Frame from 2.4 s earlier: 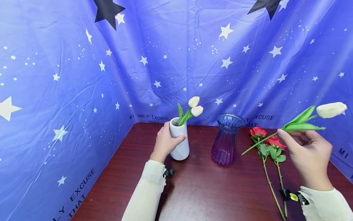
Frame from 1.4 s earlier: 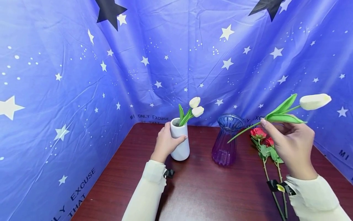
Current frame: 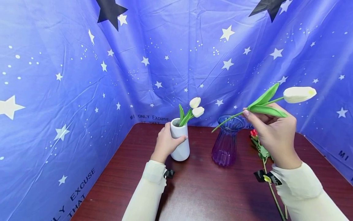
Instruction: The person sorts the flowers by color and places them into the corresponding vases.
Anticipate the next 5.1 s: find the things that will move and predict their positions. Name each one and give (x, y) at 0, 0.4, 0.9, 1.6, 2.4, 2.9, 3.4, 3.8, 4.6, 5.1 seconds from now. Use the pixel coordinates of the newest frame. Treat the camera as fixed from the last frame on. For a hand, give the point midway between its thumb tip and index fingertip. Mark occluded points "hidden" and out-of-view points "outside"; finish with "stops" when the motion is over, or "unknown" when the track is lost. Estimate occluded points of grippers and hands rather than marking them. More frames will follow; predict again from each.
white tulip: (258, 106) (253, 106) (243, 104) (230, 103) (218, 106) (214, 105) (206, 108) (201, 110) (194, 117) (191, 118)
right hand: (252, 110) (246, 110) (239, 109) (227, 108) (215, 109) (212, 109) (206, 112) (202, 113) (196, 119) (194, 121)

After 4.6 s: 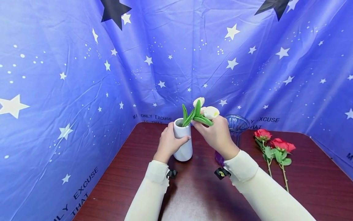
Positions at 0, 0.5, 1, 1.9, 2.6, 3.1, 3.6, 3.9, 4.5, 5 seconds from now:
white tulip: (197, 117) (195, 119) (192, 122) (189, 124) (189, 124) (189, 123) (188, 123) (187, 123) stops
right hand: (200, 120) (198, 121) (194, 123) (192, 127) stops

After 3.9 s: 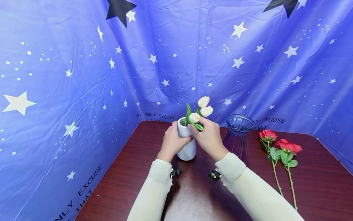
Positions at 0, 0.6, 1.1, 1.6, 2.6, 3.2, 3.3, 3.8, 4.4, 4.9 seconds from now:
left hand: (191, 130) (191, 129) (191, 129) (190, 129) (189, 129) (187, 129) (187, 129) (187, 129) (183, 132) (194, 139)
right hand: (195, 124) (195, 126) (196, 125) (204, 132) (244, 151) (272, 153) (276, 154) (281, 158) (283, 161) (283, 161)

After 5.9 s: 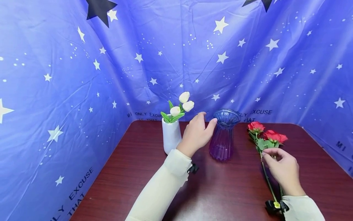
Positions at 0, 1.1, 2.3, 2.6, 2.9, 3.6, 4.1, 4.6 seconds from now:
red rose: (261, 159) (261, 159) (261, 159) (261, 159) (262, 159) (263, 159) (263, 155) (268, 146)
left hand: (215, 116) (222, 110) (224, 110) (224, 110) (226, 113) (231, 119) stops
right hand: (269, 152) (265, 154) (269, 162) (269, 163) (270, 165) (271, 164) (269, 160) (272, 150)

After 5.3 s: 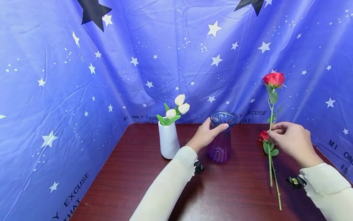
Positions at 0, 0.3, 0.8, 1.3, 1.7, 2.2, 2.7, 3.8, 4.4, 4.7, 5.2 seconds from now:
red rose: (271, 125) (273, 117) (275, 102) (275, 91) (276, 82) (277, 73) (277, 65) (271, 56) (263, 58) (254, 62) (249, 68)
right hand: (274, 130) (275, 124) (277, 113) (275, 105) (273, 100) (271, 96) (269, 89) (264, 75) (255, 79) (247, 82) (242, 87)

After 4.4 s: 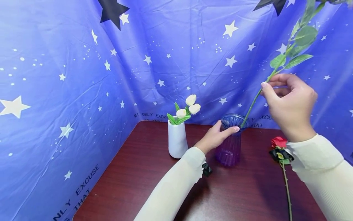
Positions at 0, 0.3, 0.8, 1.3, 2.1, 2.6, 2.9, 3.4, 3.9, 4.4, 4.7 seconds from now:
red rose: (283, 60) (272, 64) (266, 70) (259, 78) (252, 92) (248, 99) (246, 101) (242, 104) (239, 108) (230, 112) (230, 112)
right hand: (272, 81) (263, 85) (258, 90) (254, 97) (250, 107) (248, 112) (246, 115) (244, 119) stops

